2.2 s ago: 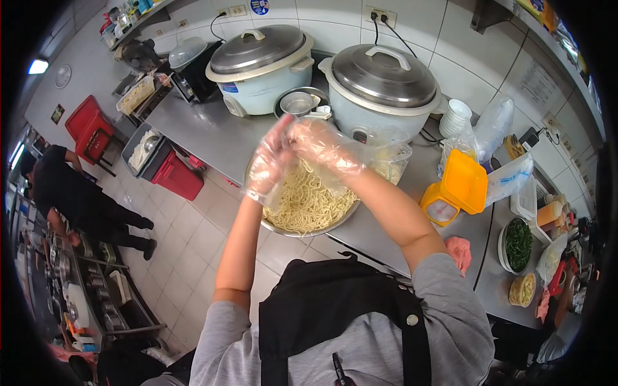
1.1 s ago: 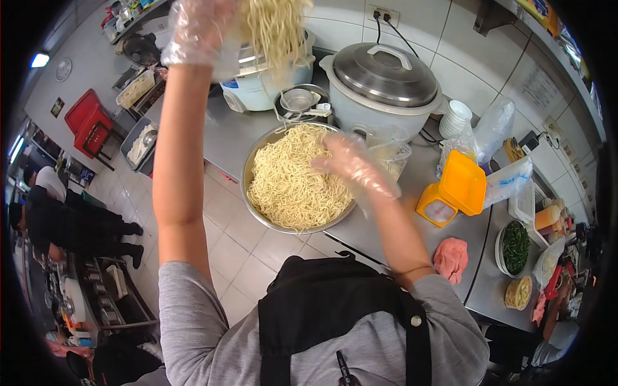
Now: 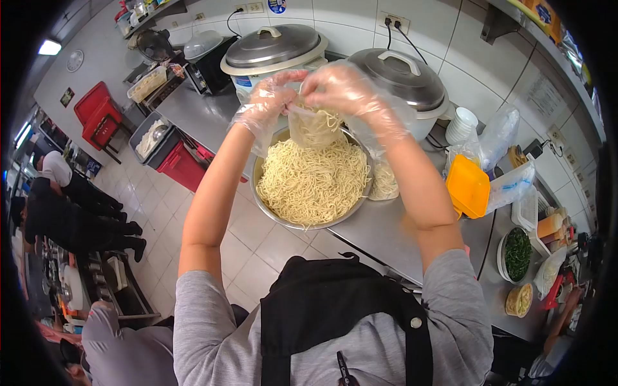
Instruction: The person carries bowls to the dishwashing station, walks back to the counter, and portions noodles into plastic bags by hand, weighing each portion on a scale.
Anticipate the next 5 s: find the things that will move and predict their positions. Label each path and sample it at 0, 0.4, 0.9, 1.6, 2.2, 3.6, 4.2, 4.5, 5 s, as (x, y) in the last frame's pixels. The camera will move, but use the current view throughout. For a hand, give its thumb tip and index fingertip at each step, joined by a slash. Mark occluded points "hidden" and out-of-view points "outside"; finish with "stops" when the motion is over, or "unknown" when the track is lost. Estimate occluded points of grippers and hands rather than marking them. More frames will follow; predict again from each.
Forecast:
clear plastic bag of noodles: (314, 124) (307, 107) (400, 94) (491, 143) (483, 180) (474, 176) stops
left hand: (296, 95)/(307, 77) (305, 74)/(318, 55) (395, 44)/(402, 32) (499, 101)/(504, 93) (483, 159)/(495, 153) (450, 179)/(458, 158) (274, 196)/(275, 184) (262, 199)/(264, 190) (294, 135)/(282, 109)
right hand: (311, 104)/(316, 93) (337, 99)/(341, 99) (409, 57)/(414, 46) (549, 83)/(541, 82) (549, 113)/(542, 111) (499, 187)/(499, 170) (497, 152)/(495, 147) (330, 169)/(330, 162) (313, 107)/(312, 100)

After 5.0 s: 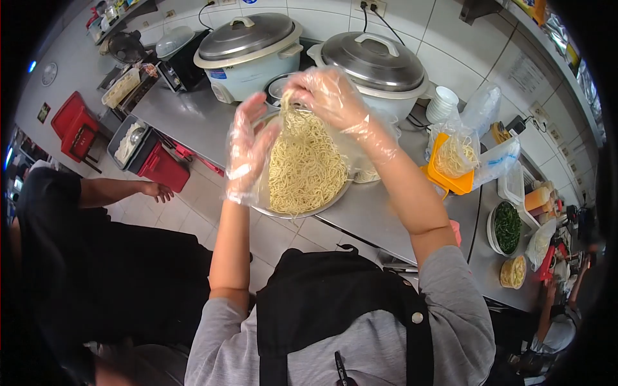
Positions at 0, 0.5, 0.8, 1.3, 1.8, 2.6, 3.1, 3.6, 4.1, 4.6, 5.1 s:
clear plastic bag of noodles: (456, 153) (456, 153) (456, 153) (456, 153) (456, 153) (458, 154) (459, 154) (458, 157) (432, 181) (371, 184) (414, 146)
small bunch of noodles: (288, 104) (335, 30) (411, 33) (519, 90) (474, 145) hidden hidden hidden hidden hidden hidden
left hand: (275, 122)/(261, 96) (286, 130)/(282, 131) (269, 154)/(271, 151) (266, 167)/(243, 139) (267, 168)/(249, 144) (260, 179)/(253, 155) (260, 178)/(254, 152) (252, 183)/(247, 158) (308, 166)/(306, 139) (292, 189)/(292, 165) (271, 190)/(268, 170)
right hand: (294, 92)/(291, 85) (355, 1)/(344, 1) outside (535, 83)/(527, 74) (482, 140)/(478, 132) (468, 163)/(470, 141) (486, 153)/(484, 141) (479, 140)/(479, 133) (462, 139)/(455, 137) (375, 174)/(379, 158) (426, 120)/(424, 120)

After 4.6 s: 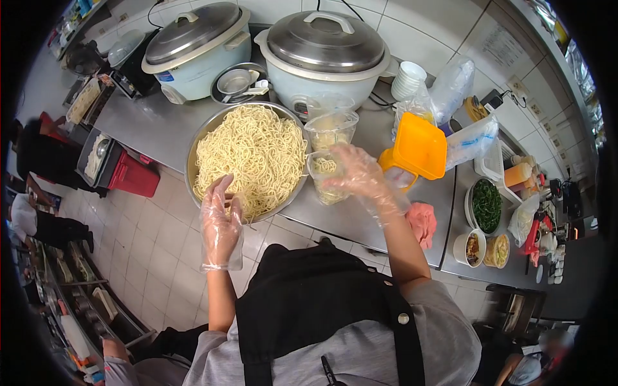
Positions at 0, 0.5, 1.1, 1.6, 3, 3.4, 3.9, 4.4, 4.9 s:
clear plastic bag of noodles: (328, 178) (369, 135) (354, 128) stops
clear plastic bag of noodles: hidden hidden hidden hidden (224, 168) (218, 197) (168, 223) (169, 229) (156, 167)
handful of noodles: hidden hidden hidden hidden hidden hidden hidden (247, 137) (222, 74)
left hand: (237, 199)/(233, 174) (217, 202)/(210, 182) (208, 209)/(199, 190) (207, 191)/(201, 170) (232, 198)/(228, 198) (197, 212)/(196, 206) (164, 242)/(152, 230) (172, 242)/(152, 233) (160, 180)/(143, 167)
right hand: (330, 168)/(334, 149) (381, 106)/(379, 106) (357, 108)/(359, 98) (480, 142)/(496, 128) (259, 188)/(252, 167) (231, 166)/(223, 160) (238, 162)/(226, 141) (248, 155)/(234, 131) (208, 50)/(210, 16)

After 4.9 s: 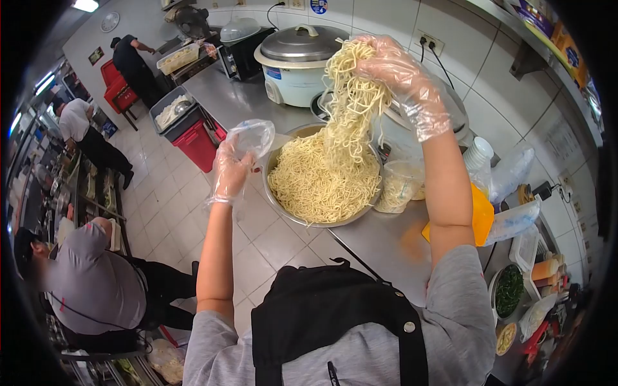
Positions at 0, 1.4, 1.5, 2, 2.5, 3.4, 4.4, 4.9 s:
clear plastic bag of noodles: (251, 140) (335, 110) (331, 113) (326, 133) (320, 145) (331, 122) (297, 26) (315, 114)
handful of noodles: (352, 92) (326, 132) (327, 127) (324, 135) hidden hidden hidden hidden
left hand: (251, 152)/(238, 134) (317, 144)/(326, 112) (319, 134)/(330, 103) (319, 133)/(313, 131) (322, 125)/(319, 126) (318, 106)/(330, 96) outside (300, 85)/(316, 71)
right hand: (352, 69)/(356, 43) (329, 126)/(326, 123) (324, 125)/(334, 117) (322, 142)/(325, 131) (325, 127)/(322, 125) (336, 102)/(331, 95) (347, 169)/(346, 163) (326, 108)/(332, 97)

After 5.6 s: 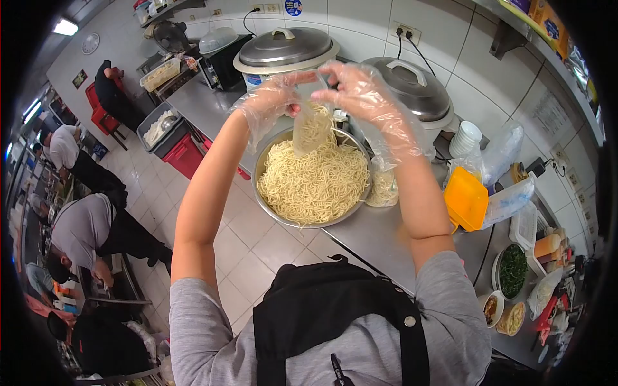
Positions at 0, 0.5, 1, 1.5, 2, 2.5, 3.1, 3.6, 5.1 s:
clear plastic bag of noodles: (313, 125) (313, 128) (453, 142) (470, 189) (471, 192) (466, 197) (473, 195) (475, 196) (468, 191)
few noodle strands: hidden hidden hidden hidden hidden hidden (501, 181) (563, 151) hidden
left hand: (303, 99)/(316, 80) (312, 102)/(326, 82) (461, 101)/(478, 105) (478, 159)/(485, 168) (485, 169)/(482, 166) (481, 176)/(484, 170) (493, 189)/(493, 183) (484, 196)/(485, 191) (245, 175)/(245, 167)
right hand: (319, 97)/(324, 80) (351, 78)/(348, 81) (484, 121)/(485, 124) (498, 181)/(497, 179) (495, 186)/(497, 184) (487, 185)/(490, 183) (514, 168)/(513, 163) unknown

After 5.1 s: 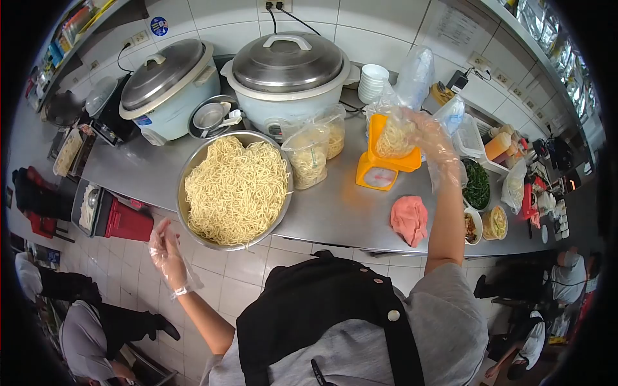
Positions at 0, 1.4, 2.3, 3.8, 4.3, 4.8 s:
clear plastic bag of noodles: (394, 133) (338, 154) (343, 155) stops
handful of noodles: hidden hidden (234, 192) hidden (212, 176) hidden
left hand: (169, 228)/(167, 220) (252, 248)/(244, 236) (225, 206)/(215, 180) unknown
right hand: (410, 135)/(406, 106) (315, 153)/(312, 137) (249, 198)/(225, 171) unknown

